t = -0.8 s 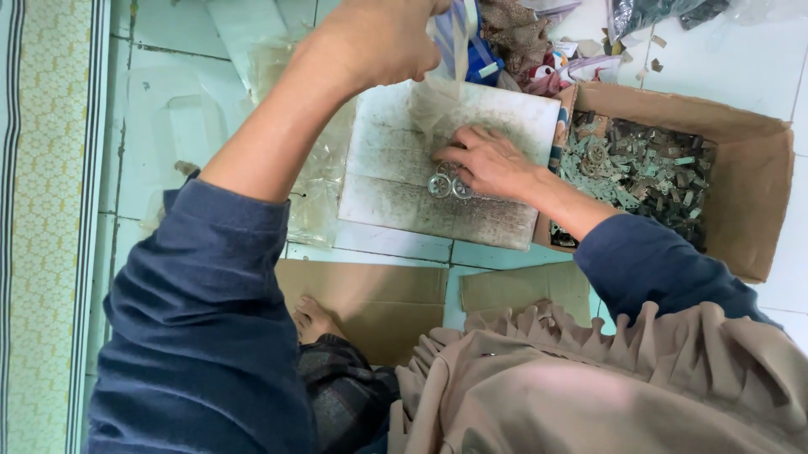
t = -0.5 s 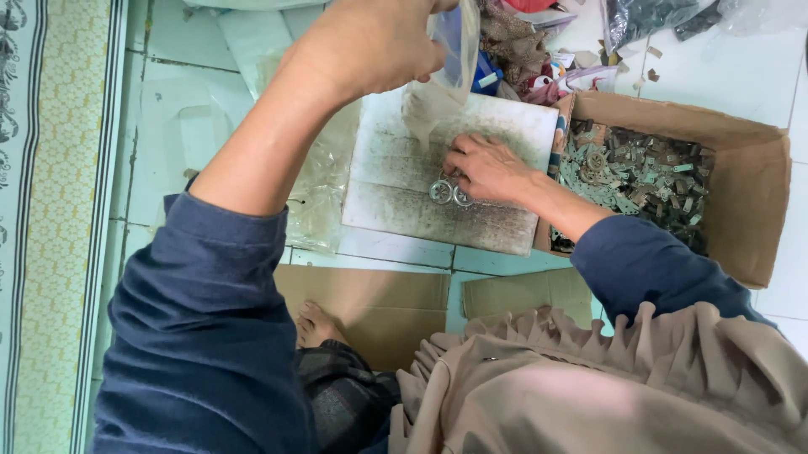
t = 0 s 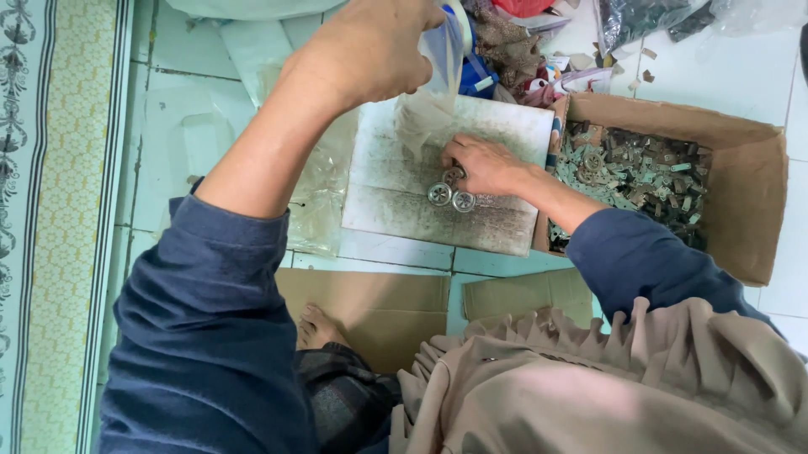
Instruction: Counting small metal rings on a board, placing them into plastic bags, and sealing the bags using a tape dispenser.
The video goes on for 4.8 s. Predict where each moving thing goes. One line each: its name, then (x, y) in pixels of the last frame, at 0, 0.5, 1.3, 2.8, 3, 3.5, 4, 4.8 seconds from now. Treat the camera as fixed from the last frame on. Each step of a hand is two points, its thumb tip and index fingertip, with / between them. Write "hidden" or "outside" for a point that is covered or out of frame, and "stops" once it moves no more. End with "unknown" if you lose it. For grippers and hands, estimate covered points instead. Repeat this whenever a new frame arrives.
clear plastic bag: (433, 93) (436, 104) (424, 102) (436, 90) (443, 93) (444, 74) (445, 93) (443, 87)
small metal ring: (454, 175) (483, 76) hidden hidden hidden hidden hidden hidden
small metal ring: (439, 194) (439, 194) (438, 191) (468, 156) (487, 73) hidden hidden hidden
small metal ring: (463, 201) (463, 201) (463, 201) (463, 201) (463, 201) (463, 201) (466, 172) hidden
left hand: (406, 71)/(436, 37) (414, 88)/(425, 84) (396, 77)/(410, 78) (417, 70)/(440, 45) (424, 80)/(445, 40) (419, 72)/(431, 58) (417, 82)/(431, 73) (428, 79)/(445, 65)
right hand: (461, 184)/(449, 167) (486, 80)/(494, 47) (445, 203)/(434, 179) (473, 159)/(472, 152) (487, 81)/(496, 69) (477, 168)/(471, 149) (476, 200)/(468, 178) (491, 83)/(483, 28)

